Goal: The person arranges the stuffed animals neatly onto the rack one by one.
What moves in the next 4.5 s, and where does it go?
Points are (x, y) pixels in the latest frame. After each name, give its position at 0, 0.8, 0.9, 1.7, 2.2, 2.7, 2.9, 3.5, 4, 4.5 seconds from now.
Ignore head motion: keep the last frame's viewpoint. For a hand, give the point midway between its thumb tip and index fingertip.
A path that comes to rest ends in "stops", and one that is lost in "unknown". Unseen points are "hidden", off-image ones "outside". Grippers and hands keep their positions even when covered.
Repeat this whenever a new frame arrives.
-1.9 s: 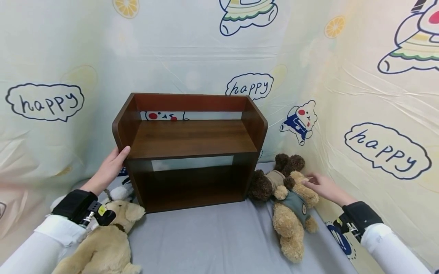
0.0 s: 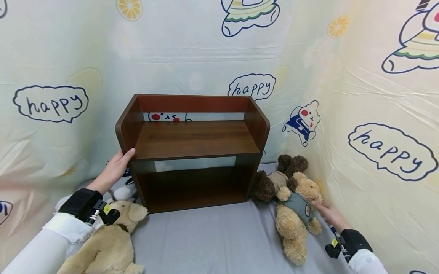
right hand: (308, 208) (302, 207) (302, 206) (296, 206) (293, 207) (291, 207) (291, 207) (293, 209) (294, 211) (298, 210)

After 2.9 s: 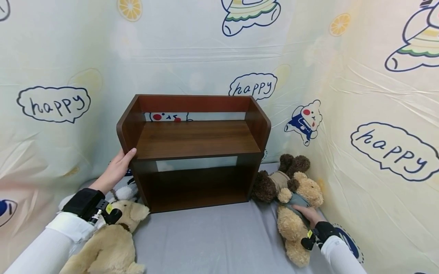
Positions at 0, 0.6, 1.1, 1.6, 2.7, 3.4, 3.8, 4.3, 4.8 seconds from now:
tan teddy bear in blue shirt: (297, 213) (296, 214) (297, 215) (300, 213) (305, 188) (298, 185) (285, 189) (268, 195) (259, 198)
right hand: (293, 208) (294, 209) (295, 211) (299, 211) (307, 184) (299, 179) (286, 183) (266, 191) (256, 194)

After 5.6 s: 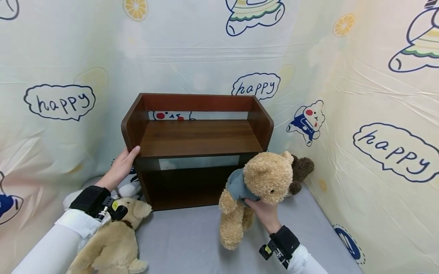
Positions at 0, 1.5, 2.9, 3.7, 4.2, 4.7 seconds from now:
tan teddy bear in blue shirt: (247, 192) (222, 186) (202, 181) (192, 180) (186, 181) (182, 180)
right hand: (246, 190) (217, 187) (198, 179) (188, 182) (183, 183) (196, 174)

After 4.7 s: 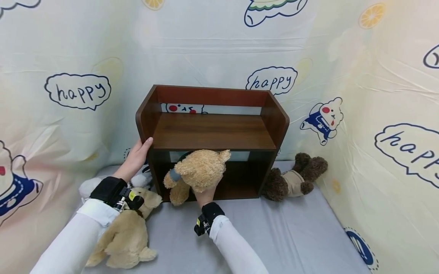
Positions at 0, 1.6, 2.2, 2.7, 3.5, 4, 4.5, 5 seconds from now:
tan teddy bear in blue shirt: (193, 174) (187, 169) (186, 167) (185, 167) (183, 166) (185, 166) stops
right hand: (207, 168) (200, 158) (197, 160) (186, 155) (180, 159) (186, 159) (186, 178) (196, 193)

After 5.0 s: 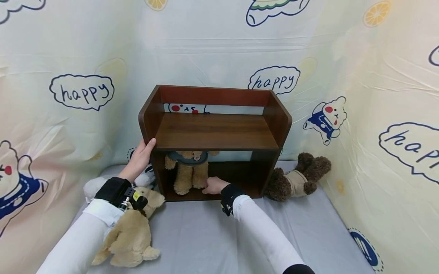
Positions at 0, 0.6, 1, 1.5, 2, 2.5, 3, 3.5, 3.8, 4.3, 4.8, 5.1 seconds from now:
right hand: (198, 193) (212, 200) (221, 203) (231, 205) (240, 209) (250, 210) (261, 206) (273, 198) (278, 194) (284, 188) (284, 184) (283, 184)

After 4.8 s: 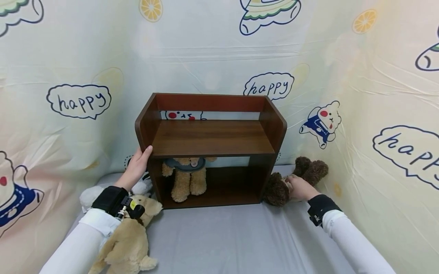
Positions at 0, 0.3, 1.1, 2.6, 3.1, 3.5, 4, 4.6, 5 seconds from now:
dark brown teddy bear in beige shirt: (295, 183) (295, 183) (295, 183) (297, 190) (299, 192) (300, 194) (301, 195) (303, 198) (304, 196)
right hand: (282, 189) (281, 188) (281, 186) (281, 195) (282, 199) (282, 200) (282, 199) (284, 197) (285, 196)

